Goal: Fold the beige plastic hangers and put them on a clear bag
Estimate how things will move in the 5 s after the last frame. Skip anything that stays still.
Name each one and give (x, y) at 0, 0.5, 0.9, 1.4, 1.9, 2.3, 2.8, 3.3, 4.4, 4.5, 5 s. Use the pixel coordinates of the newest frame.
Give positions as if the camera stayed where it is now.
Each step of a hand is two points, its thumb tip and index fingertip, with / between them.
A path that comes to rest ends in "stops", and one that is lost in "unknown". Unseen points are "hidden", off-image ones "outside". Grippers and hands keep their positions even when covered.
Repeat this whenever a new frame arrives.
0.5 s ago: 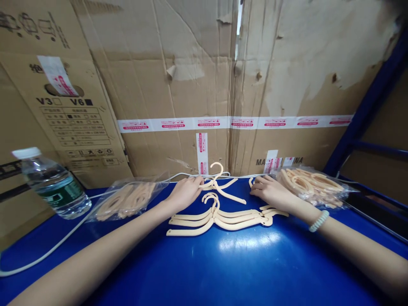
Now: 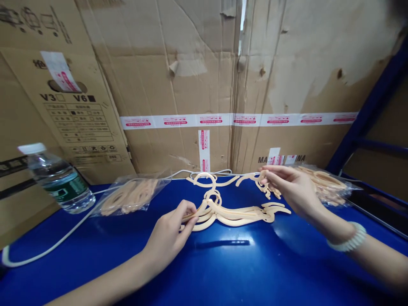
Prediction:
beige plastic folding hanger: (211, 204) (214, 208) (212, 207) (215, 210) (214, 212) (214, 209) (213, 211) (213, 218) (213, 218) (215, 224) (216, 219)
small beige hanger end hook: (251, 178) (249, 197) (275, 189) (266, 191) (266, 194) (265, 195) (265, 192) (265, 194) (278, 216) (277, 220) (274, 219)
left hand: (195, 216)/(195, 215) (192, 222)/(201, 219) (191, 220)/(199, 216) (191, 220)/(199, 219) (191, 221)/(200, 221) (192, 224)/(201, 220) (191, 222)/(199, 220) (192, 224)/(202, 223) (191, 228)/(198, 224) (193, 233)/(198, 233) (191, 226)/(196, 228)
right hand: (265, 173)/(261, 169) (266, 194)/(263, 193) (259, 199)/(258, 185) (257, 201)/(257, 207) (254, 206)/(261, 210) (254, 207)/(261, 210) (259, 201)/(259, 207) (255, 206)/(260, 211) (276, 210)/(277, 212) stops

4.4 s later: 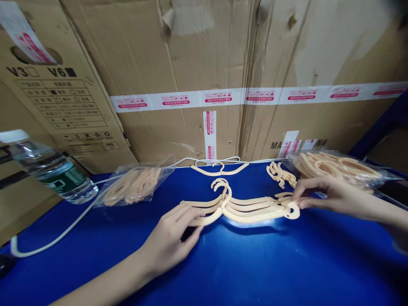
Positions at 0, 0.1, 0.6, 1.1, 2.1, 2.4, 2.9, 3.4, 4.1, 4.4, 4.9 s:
beige plastic folding hanger: (221, 173) (221, 173) (221, 173) (221, 173) (221, 173) (221, 173) (221, 173) (222, 172) (225, 162) (229, 191) (227, 199)
small beige hanger end hook: (295, 208) (293, 212) (288, 209) (284, 204) (282, 205) (281, 205) (281, 206) (288, 206) stops
left hand: (198, 222)/(207, 218) (201, 227)/(207, 227) (198, 219)/(204, 221) (196, 218)/(203, 218) (198, 219)/(204, 224) (198, 222)/(207, 226) (194, 217)/(204, 216) (199, 176)/(205, 173) (206, 170)/(206, 171) (202, 207)/(213, 206) (202, 211)/(209, 208)
right hand: (296, 204)/(295, 205) (294, 206)/(296, 209) (292, 204)/(292, 206) (288, 198)/(287, 199) (280, 206)/(283, 210) (276, 205)/(279, 210) (275, 201)/(276, 208) (251, 174)/(242, 171) (254, 167)/(255, 168) (266, 200)/(269, 201) (282, 177)/(275, 177)

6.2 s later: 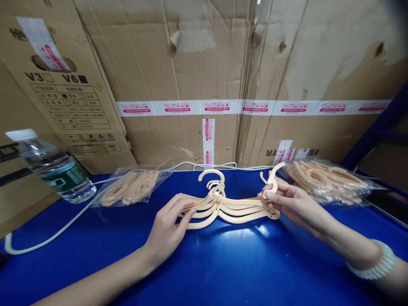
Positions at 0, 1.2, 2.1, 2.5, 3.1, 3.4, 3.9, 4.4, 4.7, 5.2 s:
beige plastic folding hanger: (217, 197) (220, 202) (221, 203) (220, 202) (214, 186) (221, 203) (218, 225) (220, 213) stops
small beige hanger end hook: (273, 178) (274, 190) (274, 186) (277, 184) (287, 177) (298, 185) (285, 224) (285, 219) stops
pile of small beige hooks: (266, 178) (266, 178) (266, 178) (266, 178) (266, 178) (266, 178) (266, 178) (266, 178) (276, 179) (270, 177)
left hand: (193, 208)/(200, 206) (193, 211)/(202, 209) (194, 211)/(202, 211) (195, 214)/(204, 210) (195, 212)/(201, 206) (195, 214)/(200, 216) (190, 231)/(193, 242) (191, 225)/(199, 225) (201, 235)/(214, 229) (203, 234)/(215, 230)
right hand: (265, 194)/(263, 191) (264, 201)/(270, 207) (267, 199)/(270, 206) (265, 198)/(269, 201) (280, 178)/(272, 180) (294, 186)/(292, 187) (282, 219)/(284, 219) (294, 188)/(290, 190) (270, 176)/(281, 178) (262, 181)/(270, 181)

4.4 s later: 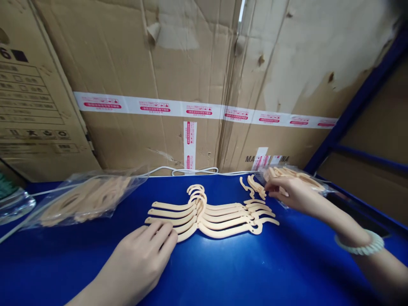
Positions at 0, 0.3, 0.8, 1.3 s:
pile of small beige hooks: (254, 186) (253, 186) (248, 183) (235, 178)
left hand: (163, 243)/(174, 241) (175, 256)/(191, 245) (177, 254)/(192, 246) (175, 251)/(193, 238)
right hand: (270, 194)/(266, 196) (249, 181)/(259, 184) (242, 187)/(249, 186) (242, 179)/(235, 174)

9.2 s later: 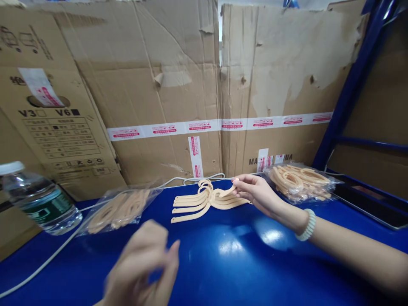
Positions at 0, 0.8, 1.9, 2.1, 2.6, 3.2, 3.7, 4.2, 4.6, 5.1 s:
beige plastic folding hanger: (210, 206) (210, 206) (219, 200) (231, 197) (232, 202) (230, 213) (227, 210) (226, 216) (226, 216) (227, 211)
small beige hanger end hook: hidden (252, 195) (275, 210) (284, 206) (280, 206) (276, 205) (278, 209) stops
small beige hanger end hook: (224, 193) (206, 231) (174, 208) (170, 214) (171, 213) (169, 217) stops
right hand: (233, 182)/(234, 183) (212, 207)/(214, 209) (232, 209)/(235, 210) (242, 206)/(239, 202) (246, 208)/(241, 207) (245, 217)/(238, 217) (242, 216)/(235, 214) (244, 218)/(238, 218) (242, 218)/(237, 218) (243, 215)/(238, 214)

